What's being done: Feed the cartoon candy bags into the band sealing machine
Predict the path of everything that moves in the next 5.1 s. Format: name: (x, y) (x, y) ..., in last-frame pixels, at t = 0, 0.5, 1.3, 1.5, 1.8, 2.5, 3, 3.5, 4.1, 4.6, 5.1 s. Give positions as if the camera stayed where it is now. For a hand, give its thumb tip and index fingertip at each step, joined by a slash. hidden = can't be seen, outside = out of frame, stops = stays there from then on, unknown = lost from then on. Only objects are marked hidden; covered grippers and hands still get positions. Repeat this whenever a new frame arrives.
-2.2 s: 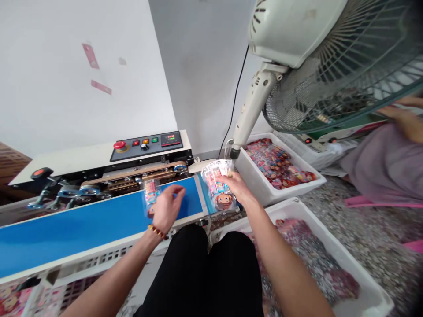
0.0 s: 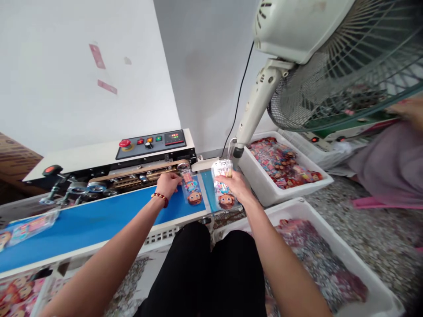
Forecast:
blue cartoon candy bag: (191, 187) (33, 226) (33, 226) (33, 226) hidden hidden hidden hidden hidden hidden hidden
blue cartoon candy bag: hidden hidden (197, 187) (180, 191) (148, 200) (148, 200) hidden hidden hidden hidden hidden
blue cartoon candy bag: hidden hidden hidden hidden hidden (214, 186) (205, 186) (167, 195) (98, 212) (98, 212) hidden
blue cartoon candy bag: hidden hidden hidden hidden hidden hidden hidden hidden (207, 188) (169, 194) (109, 209)
left hand: (180, 178)/(181, 183) (212, 179)/(209, 182) (192, 175)/(189, 181) (173, 180)/(170, 185) (194, 185)/(195, 187) (207, 176)/(206, 181) (198, 176)/(199, 181) (166, 182)/(162, 182) (197, 179)/(197, 182) (167, 182)/(164, 179) (194, 176)/(195, 180)

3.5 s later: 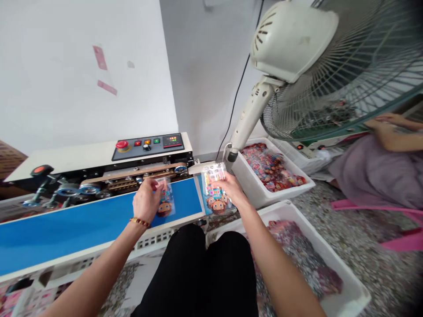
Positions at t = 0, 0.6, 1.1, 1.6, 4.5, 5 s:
blue cartoon candy bag: (165, 197) (94, 214) (94, 214) hidden hidden hidden
blue cartoon candy bag: hidden (204, 191) (166, 196) (105, 211) hidden hidden
left hand: (164, 184)/(160, 184) (194, 181)/(195, 185) (165, 185)/(162, 182) (192, 179)/(192, 183) (187, 267)/(192, 264) (187, 267)/(191, 264)
right hand: (214, 183)/(214, 179) (217, 182)/(218, 179) (209, 184)/(210, 181) (211, 180)/(213, 180) outside/(264, 314) outside/(257, 313)

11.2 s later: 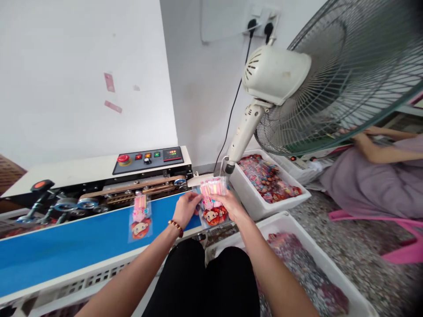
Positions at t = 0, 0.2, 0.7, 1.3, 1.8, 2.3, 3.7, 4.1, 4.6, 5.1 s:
red-haired cartoon candy bag: hidden (205, 202) (171, 207) (95, 230) (95, 230) hidden hidden hidden hidden hidden
red-haired cartoon candy bag: hidden hidden hidden (207, 203) (200, 201) (167, 212) hidden hidden hidden hidden
left hand: (200, 195)/(199, 200) (197, 192)/(196, 197) (166, 195)/(162, 196) (200, 189)/(196, 193) (192, 188)/(191, 194) (171, 194)/(169, 194) (202, 193)/(198, 197) (204, 191)/(197, 195) (201, 188)/(196, 192) (203, 191)/(198, 191)

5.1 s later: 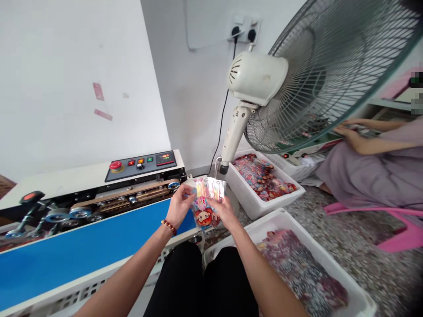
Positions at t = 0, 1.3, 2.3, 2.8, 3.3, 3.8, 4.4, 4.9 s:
red-haired cartoon candy bag: (202, 205) (204, 211) (196, 206) (179, 206) (122, 229) (122, 229) hidden hidden
blue cartoon candy bag: hidden hidden hidden hidden (191, 203) (179, 208) (34, 249) (34, 249)
left hand: (197, 194)/(192, 194) (202, 192)/(200, 192) (192, 194)/(187, 200) (175, 197)/(172, 202) (196, 195)/(193, 201) (173, 197)/(173, 201) (199, 193)/(198, 197) (178, 196)/(177, 199)
right hand: (206, 198)/(206, 193) (206, 204)/(207, 195) (208, 197)/(209, 193) (207, 198)/(208, 192) (200, 197)/(201, 191) (203, 198)/(204, 193) (199, 200)/(198, 196) (201, 199)/(201, 199)

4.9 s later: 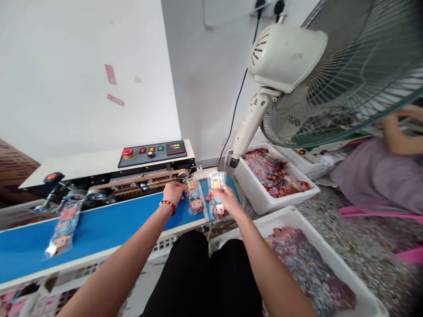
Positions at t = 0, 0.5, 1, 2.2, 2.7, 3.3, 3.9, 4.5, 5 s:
blue cartoon candy bag: (194, 195) (143, 209) (143, 209) hidden hidden hidden hidden hidden hidden
blue cartoon candy bag: hidden hidden (194, 196) (56, 234) hidden hidden hidden hidden hidden
left hand: (187, 186)/(186, 189) (203, 189)/(201, 192) (184, 185)/(185, 187) (165, 193)/(163, 197) (201, 275)/(207, 268) (202, 271)/(207, 266) stops
right hand: (210, 190)/(210, 190) (207, 193)/(207, 189) (209, 191)/(210, 192) (239, 200)/(238, 195) outside (269, 310)/(270, 309) outside outside outside

